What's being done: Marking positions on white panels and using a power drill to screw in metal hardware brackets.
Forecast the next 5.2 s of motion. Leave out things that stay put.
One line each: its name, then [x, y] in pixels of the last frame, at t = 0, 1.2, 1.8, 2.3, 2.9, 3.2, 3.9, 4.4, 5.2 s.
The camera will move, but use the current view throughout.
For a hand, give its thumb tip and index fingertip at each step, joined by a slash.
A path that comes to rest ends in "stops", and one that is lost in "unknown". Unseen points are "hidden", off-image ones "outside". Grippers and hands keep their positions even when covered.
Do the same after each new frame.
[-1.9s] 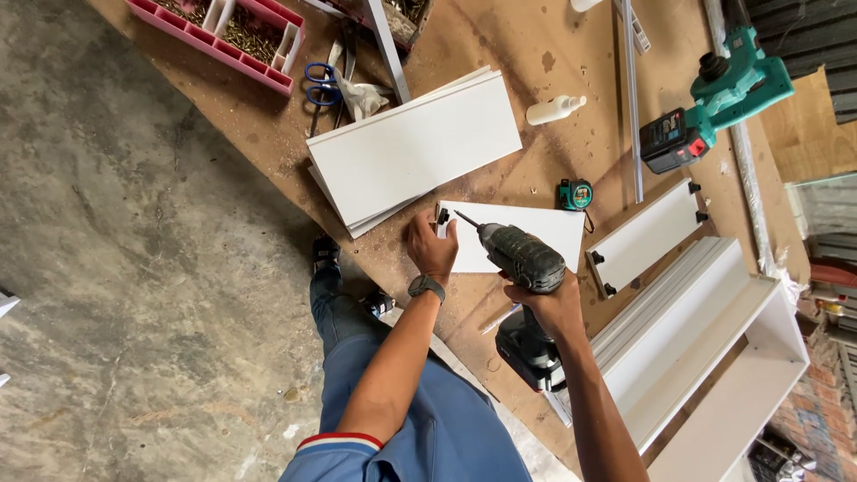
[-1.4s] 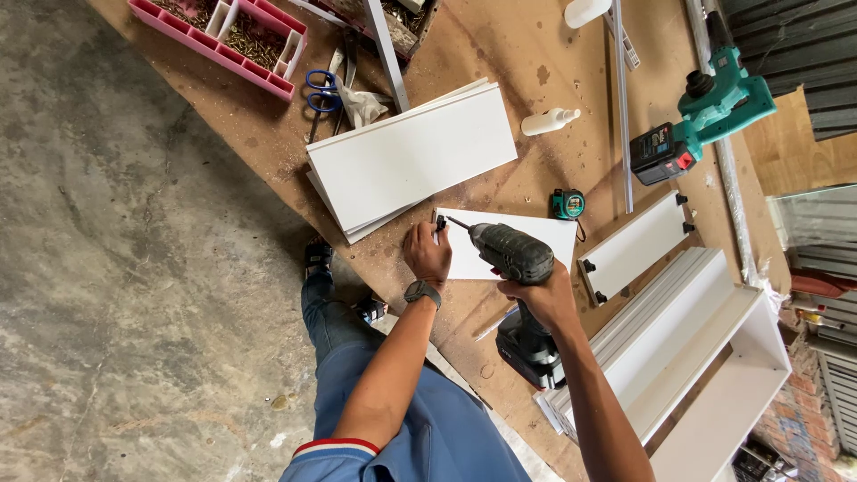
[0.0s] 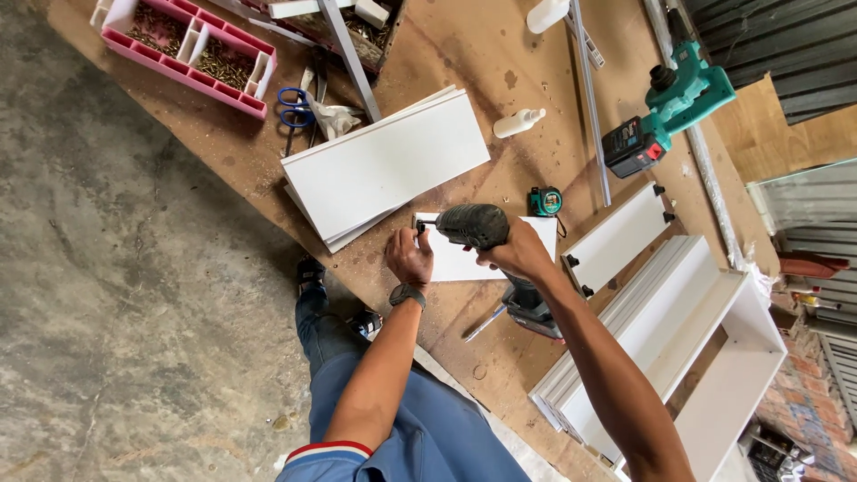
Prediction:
dark green cordless drill: [485, 237] [467, 227] [462, 224] [505, 221] [517, 303] [512, 307] [490, 329] [484, 351] [501, 390]
left hand: [422, 224]/[417, 237] [422, 229]/[415, 233] [424, 227]/[415, 233] [421, 231]/[407, 228] [218, 70]/[217, 70] [215, 73]/[212, 69] [204, 57]/[197, 51] [393, 193]/[400, 201] [434, 293]/[439, 299]
right hand: [478, 260]/[475, 236] [476, 258]/[466, 218] [473, 255]/[461, 211] [510, 254]/[508, 202] [490, 320]/[515, 294] [478, 318]/[516, 289] [463, 342]/[510, 304] [465, 375]/[505, 320] [489, 418]/[507, 369]

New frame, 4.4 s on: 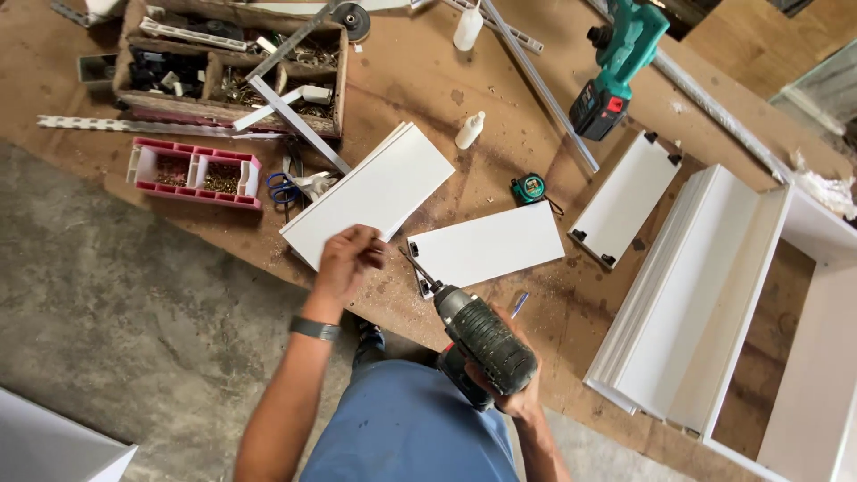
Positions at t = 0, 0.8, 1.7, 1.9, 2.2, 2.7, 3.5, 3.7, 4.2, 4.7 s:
dark green cordless drill: [483, 343] [525, 377] [470, 270] [462, 267] [455, 265] [439, 265] [442, 257] [440, 259] [443, 252] [442, 252]
left hand: [365, 230]/[374, 234] [434, 304]/[443, 307] [421, 242]/[415, 250] stops
right hand: [470, 370]/[496, 309] [521, 406]/[526, 355] [466, 294]/[469, 275] [461, 292]/[462, 268] [461, 297]/[462, 259] [453, 287]/[439, 245] [455, 281]/[445, 245] stops

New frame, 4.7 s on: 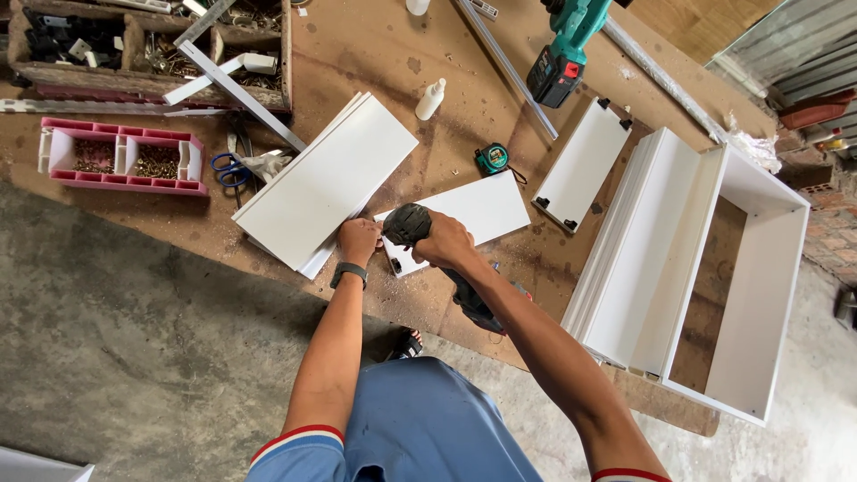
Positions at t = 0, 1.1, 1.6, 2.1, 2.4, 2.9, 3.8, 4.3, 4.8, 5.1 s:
dark green cordless drill: [410, 228] [534, 298] [527, 274] [534, 268] [538, 272] [542, 275] [424, 237] [423, 240] [425, 239] [477, 266]
white panel with black brackets: [458, 217] [456, 230] [456, 227] [454, 232] [457, 244] stops
small brass screw: hidden hidden hidden hidden hidden hidden [308, 132] [306, 134] [310, 122] [407, 139]
left hand: [381, 221]/[380, 230] [383, 218]/[378, 228] [378, 233]/[366, 248] [362, 247]/[357, 256] [339, 239]/[333, 239] [163, 188]/[165, 180] [283, 117]/[301, 129] [291, 111]/[304, 127] [294, 105]/[310, 110] [134, 81]/[137, 66]
right hand: [420, 259]/[413, 225] [515, 302]/[568, 271] [510, 291]/[551, 255] [514, 284]/[556, 252] [518, 286]/[561, 252] [529, 291]/[571, 256] [417, 273]/[441, 204] [416, 272]/[419, 231] [414, 269]/[427, 217] [456, 291]/[489, 241]

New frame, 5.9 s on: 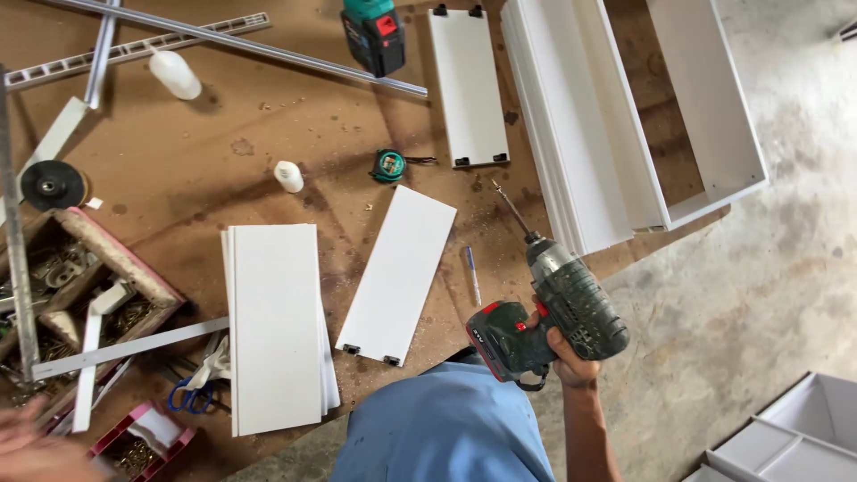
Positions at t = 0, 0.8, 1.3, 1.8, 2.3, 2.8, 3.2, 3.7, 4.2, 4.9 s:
dark green cordless drill: [565, 308] [616, 301] [608, 293] [567, 274] [516, 219] [506, 210] [496, 205] [487, 197] [486, 196] [478, 193]
small brass screw: [495, 185] [557, 204] [551, 199] [505, 207] [464, 193] [461, 192] [457, 192] hidden hidden hidden
right hand: [551, 331]/[555, 290] [603, 319]/[626, 278] [593, 310]/[617, 269] [553, 294]/[568, 246] [498, 226]/[506, 211] [489, 219]/[496, 208] [480, 218]/[491, 199] [482, 223]/[487, 187] stops

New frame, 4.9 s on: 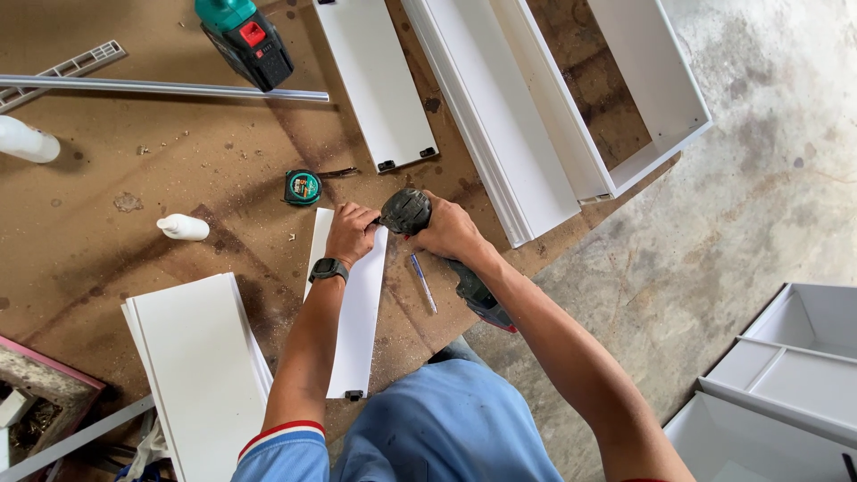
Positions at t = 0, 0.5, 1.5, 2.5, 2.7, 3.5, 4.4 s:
dark green cordless drill: [410, 216] [411, 212] [412, 209] [463, 218] [471, 219] [458, 350] [469, 305]
small black bracket: [376, 222] [375, 221] [376, 219] [372, 202] stops
left hand: [377, 222]/[380, 215] [376, 222]/[379, 214] [374, 220]/[379, 213] outside outside [270, 303]/[286, 293] [347, 220]/[353, 232]

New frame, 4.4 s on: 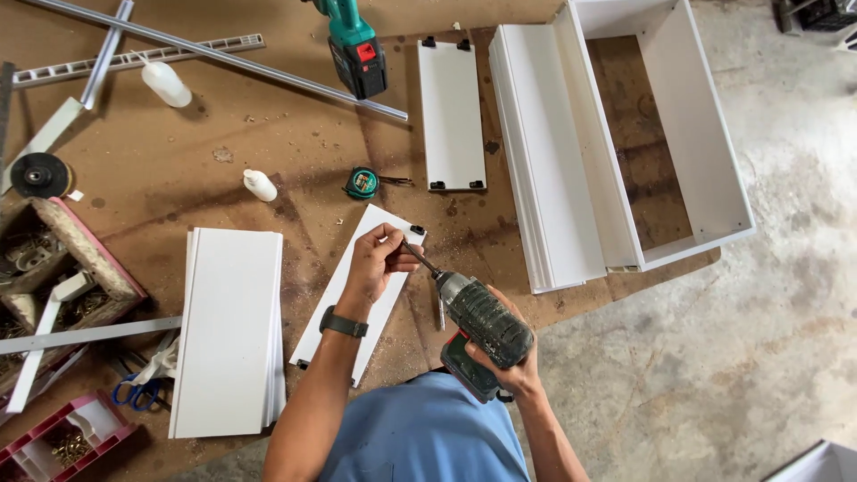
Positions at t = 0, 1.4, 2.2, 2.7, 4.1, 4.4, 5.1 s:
dark green cordless drill: [482, 325] [448, 234] [438, 226] [436, 225] hidden hidden [464, 350]
white panel with black brackets: [367, 297] [348, 297] [348, 296] [346, 294] [348, 273] stops
small black bracket: [418, 230] [415, 235] [414, 234] [411, 232] [405, 211] stops
left hand: [398, 229]/[400, 241] [409, 233]/[416, 231] [407, 232]/[415, 230] [406, 230]/[415, 228] [28, 425]/[16, 419] [80, 403]/[85, 400] [107, 369]/[107, 370]
right hand: [468, 347]/[490, 289] [441, 258]/[447, 238] [438, 252]/[446, 221] [438, 251]/[445, 229] unknown

